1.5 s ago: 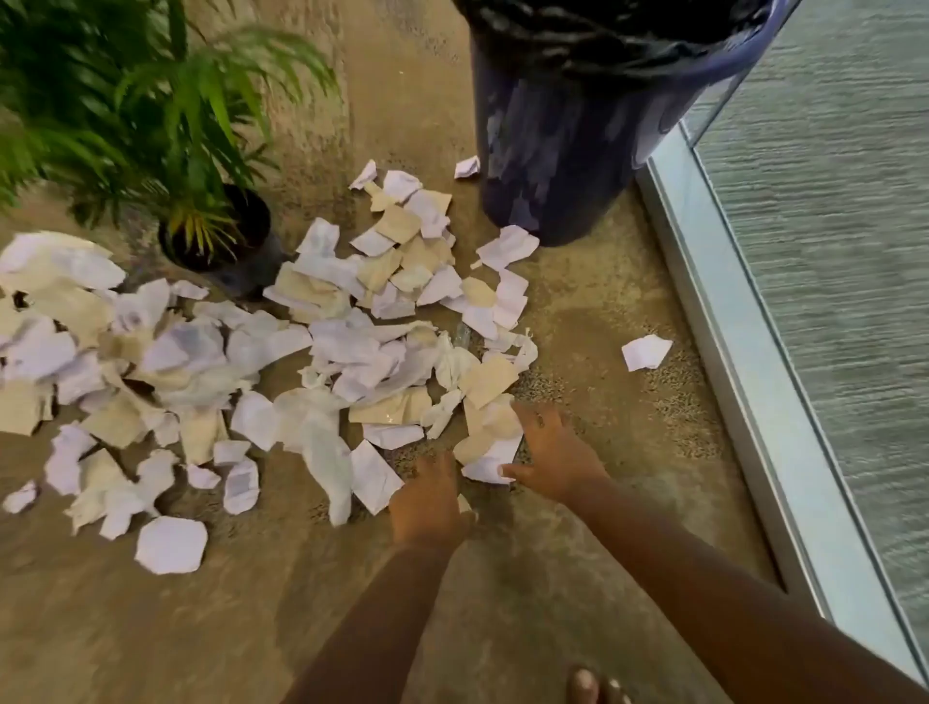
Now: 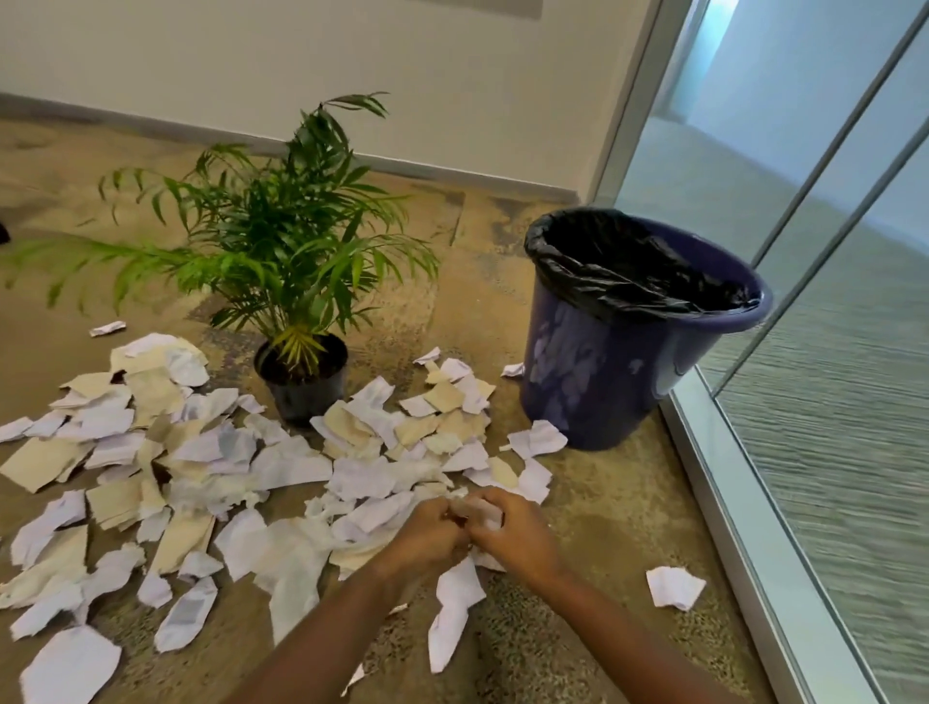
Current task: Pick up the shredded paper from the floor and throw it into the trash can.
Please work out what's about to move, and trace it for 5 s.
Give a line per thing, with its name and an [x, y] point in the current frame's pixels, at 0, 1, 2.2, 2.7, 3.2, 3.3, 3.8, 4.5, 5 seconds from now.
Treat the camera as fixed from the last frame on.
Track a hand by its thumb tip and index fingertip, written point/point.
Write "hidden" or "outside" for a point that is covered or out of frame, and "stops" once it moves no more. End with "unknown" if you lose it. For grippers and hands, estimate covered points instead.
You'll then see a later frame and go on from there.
handful of white paper scraps: [674, 586] [674, 586] [489, 565] [497, 589] [604, 392] [652, 305] hidden hidden hidden
handful of white and cream paper scraps: hidden hidden [442, 596] [422, 557] [503, 389] [524, 357] [588, 254] hidden hidden
left hand: [457, 546]/[476, 529] [477, 577]/[472, 490] [447, 580]/[447, 560] [428, 535]/[414, 529] [514, 415]/[497, 399] [536, 375]/[510, 361] [588, 275]/[598, 274] [626, 272]/[614, 224] [466, 504]/[449, 434]
right hand: [466, 513]/[460, 497] [660, 253]/[684, 230] [474, 560]/[483, 520] [508, 579]/[499, 568] [593, 400]/[595, 396] [635, 319]/[633, 321] [647, 280]/[670, 250] [690, 270]/[681, 248] [523, 455]/[529, 421]

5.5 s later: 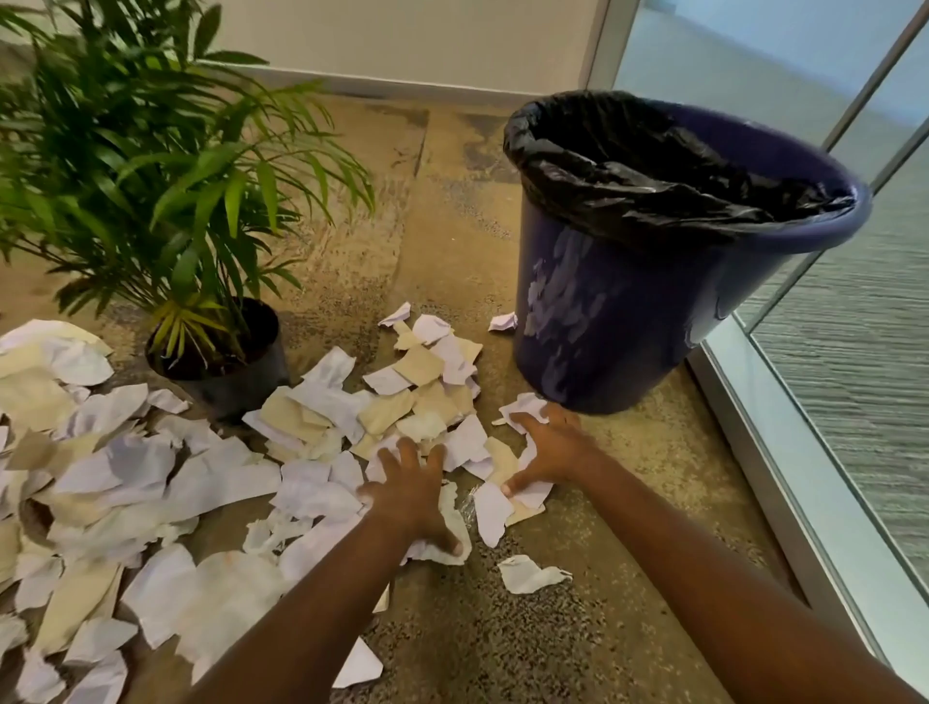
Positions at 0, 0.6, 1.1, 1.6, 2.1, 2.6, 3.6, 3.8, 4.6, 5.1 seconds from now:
small bunch of white paper scraps: [523, 421] [498, 493] [564, 471] [743, 97] hidden hidden hidden hidden hidden hidden
long white tissue strip with scraps: [444, 530] [454, 530] [439, 480] [492, 357] [680, 85] [684, 212] [743, 215] [669, 210] outside hidden
left hand: [458, 549]/[439, 443] [449, 515]/[456, 477] [431, 465]/[445, 443] [480, 332]/[476, 313] [592, 19]/outside [640, 117]/[621, 104] [588, 164]/[670, 224] [584, 185]/[622, 177] [514, 320]/[505, 298] [436, 488]/[417, 418]
right hand: [499, 488]/[510, 410] [497, 502]/[491, 481] [552, 469]/[554, 484] [791, 30]/[780, 43] [727, 168]/[700, 162] [778, 111]/[764, 108] [645, 196]/[663, 159] [592, 260]/[614, 239] outside [661, 189]/[638, 138]

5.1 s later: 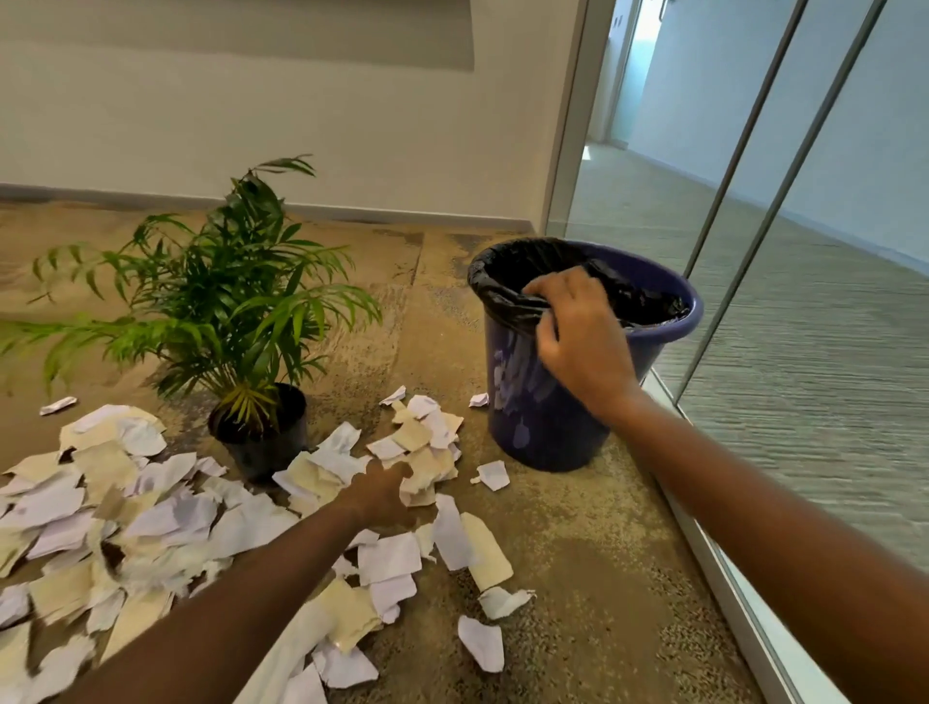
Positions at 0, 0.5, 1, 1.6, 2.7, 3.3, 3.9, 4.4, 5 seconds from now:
handful of white and beige paper scraps: [469, 540] [469, 540] [447, 548] [452, 557] [576, 275] hidden hidden hidden hidden
handful of crumpled white scraps: [389, 562] [408, 555] [412, 545] [418, 555] [484, 306] [545, 229] hidden hidden hidden
bunch of white tissue and paper scraps: hidden hidden hidden hidden hidden hidden [319, 643] [319, 643] [319, 662]
left hand: [422, 518]/[409, 468] [399, 613]/[406, 514] [405, 584]/[409, 517] [400, 574]/[418, 525] [490, 312]/[477, 280] [548, 226]/[514, 215] [485, 374]/[491, 327] [342, 668]/[341, 549] outside/[319, 582]
right hand: [545, 311]/[531, 284] [479, 654]/[493, 535] [447, 594]/[442, 490] [450, 579]/[454, 542] [584, 284]/[595, 260] [630, 274]/[632, 256] [534, 387]/[526, 356] [444, 656]/[471, 550] [322, 690]/[324, 581]

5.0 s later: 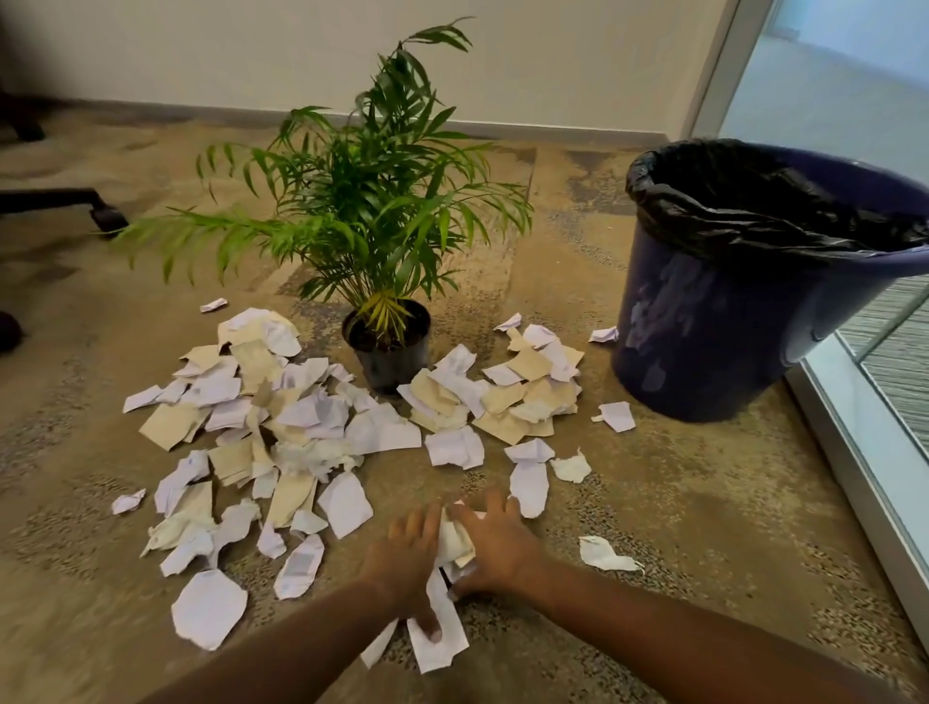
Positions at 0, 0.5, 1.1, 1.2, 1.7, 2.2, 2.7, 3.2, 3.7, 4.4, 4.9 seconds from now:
bunch of white tissue and paper scraps: [446, 566] [442, 554] [464, 544] [465, 551] [480, 569] [511, 556] [525, 545] [573, 391] [762, 121] hidden hidden
bunch of tan and white paper scraps: hidden hidden [525, 469] [519, 471] [528, 486] [598, 535] [590, 541] [687, 352] [928, 117] [887, 97] hidden
left hand: [442, 626]/[441, 495] [451, 525]/[453, 482] [458, 572]/[494, 473] [449, 583]/[507, 490] [473, 566]/[515, 530] [512, 549]/[521, 509] [526, 509]/[518, 494] [562, 360]/[557, 370] [739, 74]/[696, 87] [779, 132]/[728, 108] [604, 327]/[588, 286]
right hand: [446, 590]/[446, 495] [495, 506]/[486, 488] [523, 502]/[532, 425] [520, 508]/[521, 431] [526, 511]/[527, 449] [602, 560]/[596, 507] [603, 568]/[601, 535] [679, 370]/[674, 348] [889, 143]/[896, 140] [862, 117]/[877, 104] [799, 195]/[766, 173]

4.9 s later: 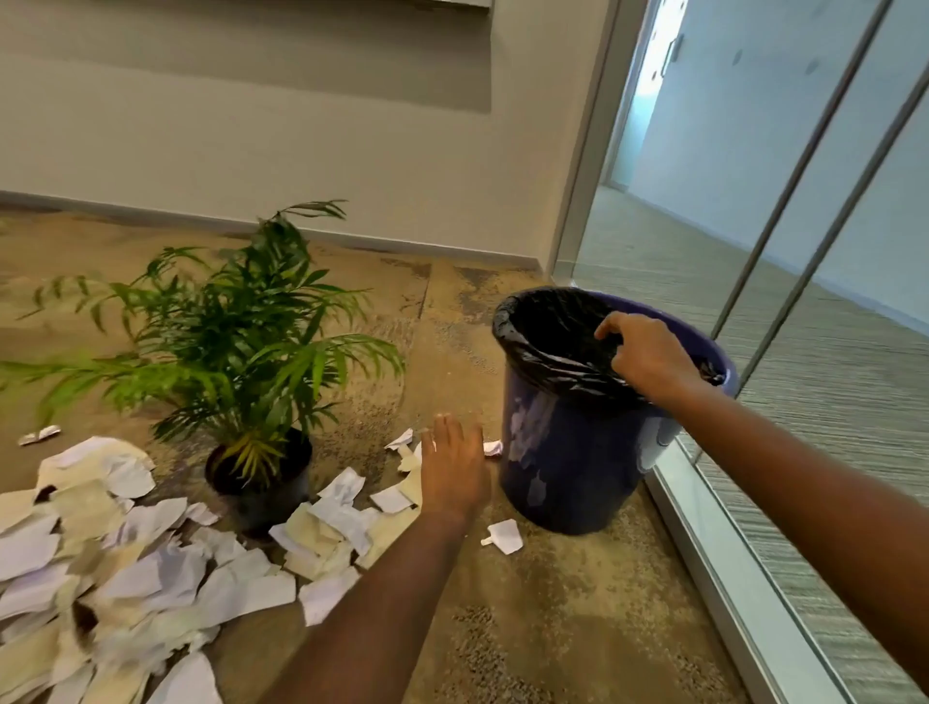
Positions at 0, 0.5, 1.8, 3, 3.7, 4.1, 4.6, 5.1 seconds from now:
large handful of beige and white scraps: [432, 477] [432, 477] [434, 478] [420, 480] [431, 486] [434, 459] [511, 315] [628, 352]
small handful of beige and white scraps: hidden hidden [380, 520] [380, 520] [389, 513] [385, 452] [408, 390] [503, 336]
left hand: [484, 457]/[469, 416] [420, 507]/[413, 471] [409, 537]/[345, 492] [409, 535]/[357, 492] [374, 520]/[377, 487] [383, 461]/[374, 455] [408, 392]/[388, 386] [507, 333]/[492, 328]
right hand: [622, 350]/[598, 329] [465, 425]/[452, 411] [405, 446]/[431, 430] [396, 459]/[416, 465] [434, 487]/[430, 486] [448, 446]/[455, 445] [517, 300]/[521, 289] [617, 361]/[624, 334]

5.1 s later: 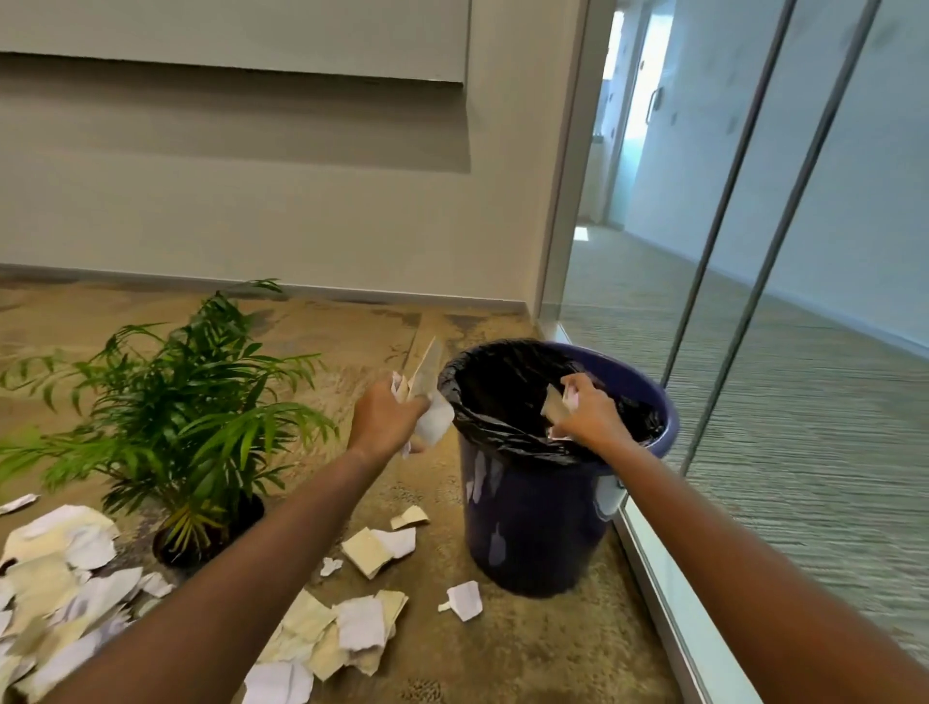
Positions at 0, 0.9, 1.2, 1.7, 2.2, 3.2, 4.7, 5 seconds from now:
small bunch of white paper scraps: [360, 621] [360, 621] [360, 621] [360, 621] [366, 627] [380, 510] hidden hidden
bunch of cream paper scraps: [299, 627] [299, 627] [299, 627] [299, 627] [288, 618] [321, 589] hidden hidden
left hand: [426, 396]/[413, 391] [488, 388]/[482, 356] [371, 484]/[377, 447] [311, 650]/[316, 557] [334, 668]/[303, 587] [324, 572]/[336, 562] [439, 406]/[453, 384] [344, 520]/[337, 476]
right hand: [551, 415]/[560, 385] [575, 398]/[559, 371] [465, 437]/[440, 425] [400, 598]/[425, 565] [359, 605]/[412, 575] [381, 508]/[381, 483] [485, 380]/[471, 364] [389, 475]/[373, 475]

